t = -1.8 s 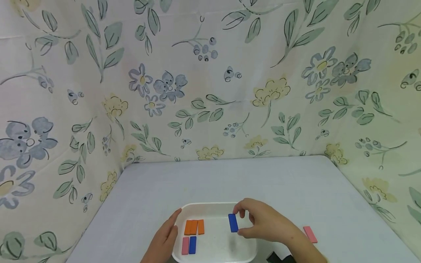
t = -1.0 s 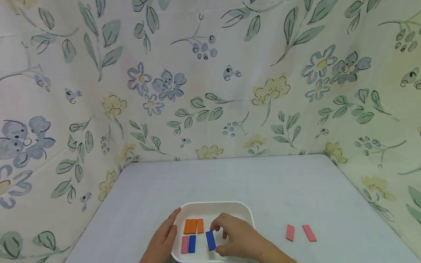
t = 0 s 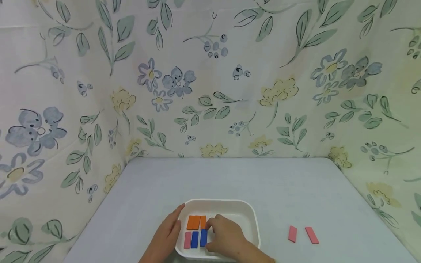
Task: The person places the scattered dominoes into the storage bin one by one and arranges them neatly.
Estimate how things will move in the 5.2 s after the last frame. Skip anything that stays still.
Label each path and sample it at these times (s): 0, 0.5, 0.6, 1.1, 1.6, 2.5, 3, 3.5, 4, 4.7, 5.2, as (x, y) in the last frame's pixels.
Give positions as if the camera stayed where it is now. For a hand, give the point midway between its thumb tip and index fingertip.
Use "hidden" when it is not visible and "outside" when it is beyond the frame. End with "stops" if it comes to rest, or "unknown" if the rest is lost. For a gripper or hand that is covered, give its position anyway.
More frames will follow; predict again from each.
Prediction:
right hand: (205, 242) (204, 245) (204, 244) (202, 241) (206, 235) (229, 226) (248, 218) (260, 213) (272, 210) (291, 216) (296, 227)

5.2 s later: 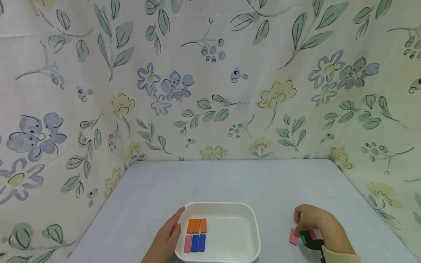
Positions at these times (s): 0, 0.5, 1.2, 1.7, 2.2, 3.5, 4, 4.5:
pink domino: (294, 237) (289, 234) (282, 231) (282, 230) (277, 223) (261, 214) (251, 220) (241, 226)

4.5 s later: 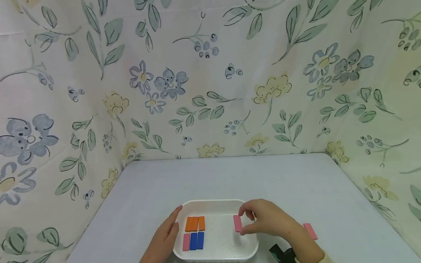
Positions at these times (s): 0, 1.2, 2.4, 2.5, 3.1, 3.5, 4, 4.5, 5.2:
pink domino: (237, 224) (220, 230) (211, 237) (211, 238) (208, 239) stops
right hand: (240, 228) (221, 234) (213, 242) (212, 242) (212, 244) (209, 247) (211, 241) (225, 236) (242, 233)

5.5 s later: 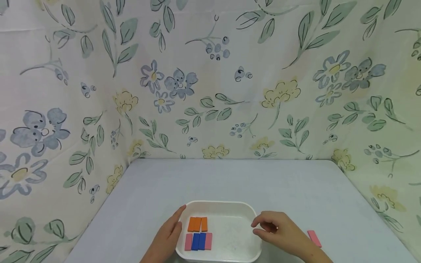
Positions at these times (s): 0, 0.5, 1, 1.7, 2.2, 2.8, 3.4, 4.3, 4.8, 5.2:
pink domino: (314, 238) (314, 238) (314, 238) (314, 238) (314, 238) (313, 237) (310, 235) (292, 221) (284, 221) (277, 222)
right hand: (255, 232) (273, 224) (292, 221) (310, 227) (312, 238) (315, 241) (312, 238) (292, 222) (287, 225) (282, 226)

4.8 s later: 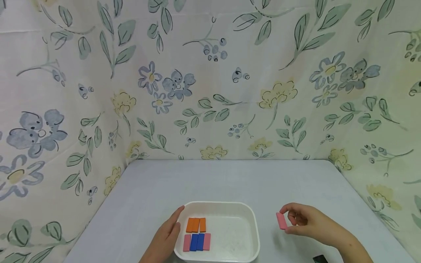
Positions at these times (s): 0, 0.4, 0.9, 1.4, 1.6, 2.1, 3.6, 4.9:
pink domino: (282, 221) (274, 221) (264, 219) (254, 217) (250, 217) (240, 216) (217, 210) (214, 216)
right hand: (284, 224) (279, 226) (268, 224) (257, 221) (253, 222) (242, 220) (216, 213) (214, 221)

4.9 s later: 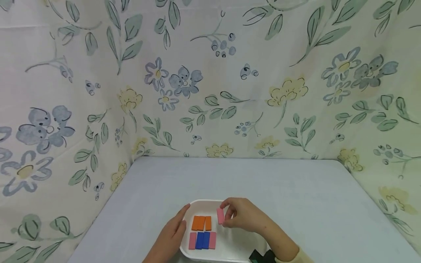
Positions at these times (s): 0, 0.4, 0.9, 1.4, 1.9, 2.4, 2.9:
pink domino: (220, 216) (220, 220) (214, 217) (210, 217) (210, 219) (213, 221) (214, 224)
right hand: (220, 221) (220, 225) (213, 221) (210, 220) (209, 222) (212, 224) (214, 227)

